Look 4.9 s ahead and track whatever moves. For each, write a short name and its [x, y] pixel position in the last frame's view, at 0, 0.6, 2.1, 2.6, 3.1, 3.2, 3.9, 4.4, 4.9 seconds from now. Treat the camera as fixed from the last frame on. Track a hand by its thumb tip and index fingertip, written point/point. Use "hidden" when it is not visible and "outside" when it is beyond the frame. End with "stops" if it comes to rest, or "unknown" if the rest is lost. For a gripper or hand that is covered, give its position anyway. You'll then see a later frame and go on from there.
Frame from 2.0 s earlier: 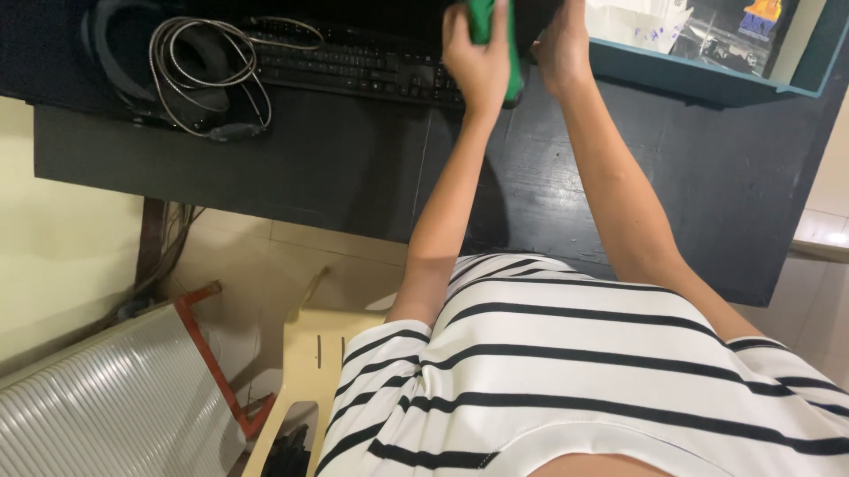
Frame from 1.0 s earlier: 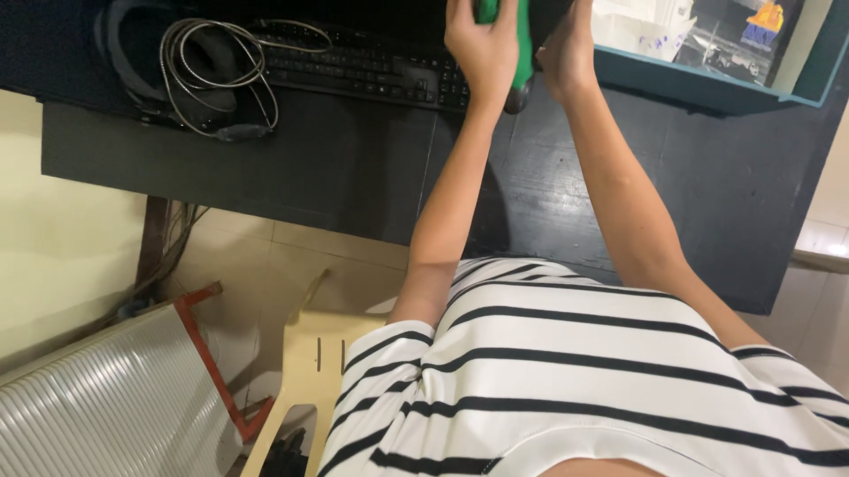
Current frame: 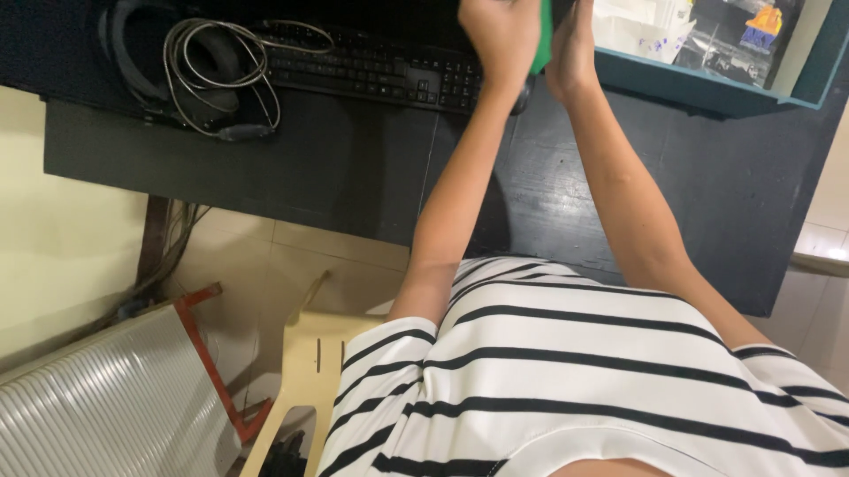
green cloth: [541, 32] outside outside outside outside outside outside outside outside

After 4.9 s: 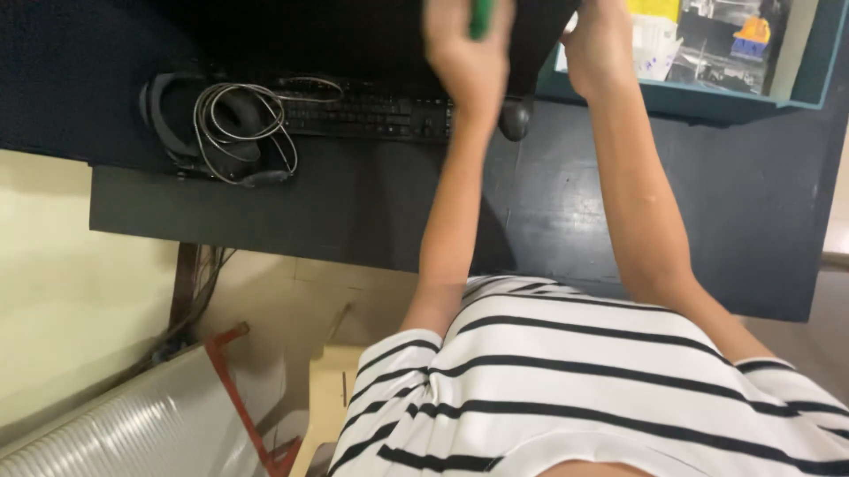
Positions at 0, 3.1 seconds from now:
green cloth: [482, 16] [487, 43]
left hand: outside [489, 5]/[471, 11]

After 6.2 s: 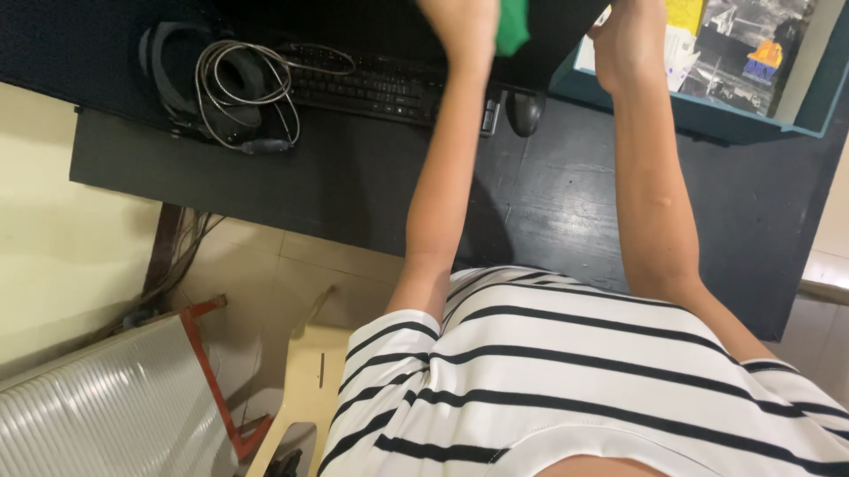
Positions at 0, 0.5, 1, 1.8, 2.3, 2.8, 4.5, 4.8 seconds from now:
green cloth: hidden hidden [485, 25] outside [472, 48] [445, 65] [470, 49] [518, 39]

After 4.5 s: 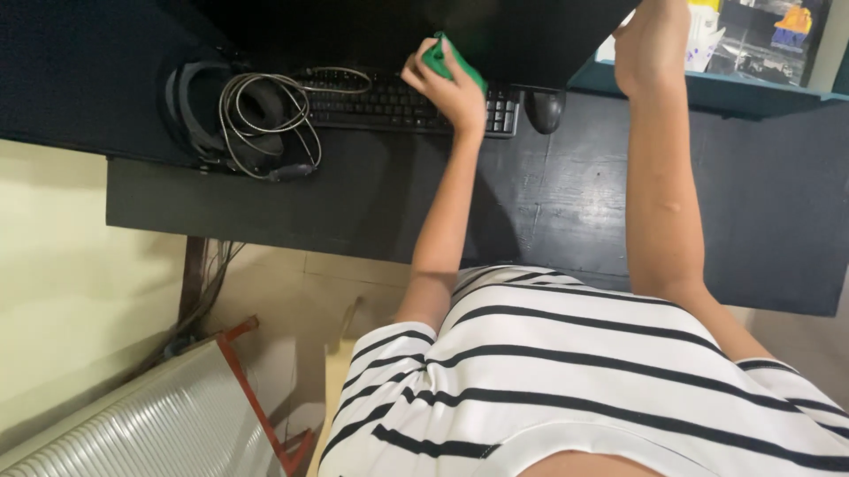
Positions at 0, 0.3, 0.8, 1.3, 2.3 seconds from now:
green cloth: [451, 62] [497, 47] [457, 56] [502, 38] [519, 61]
left hand: [457, 40]/[447, 35] [502, 30]/[480, 22] [457, 39]/[441, 38] [501, 21]/[485, 17] [531, 49]/[521, 32]

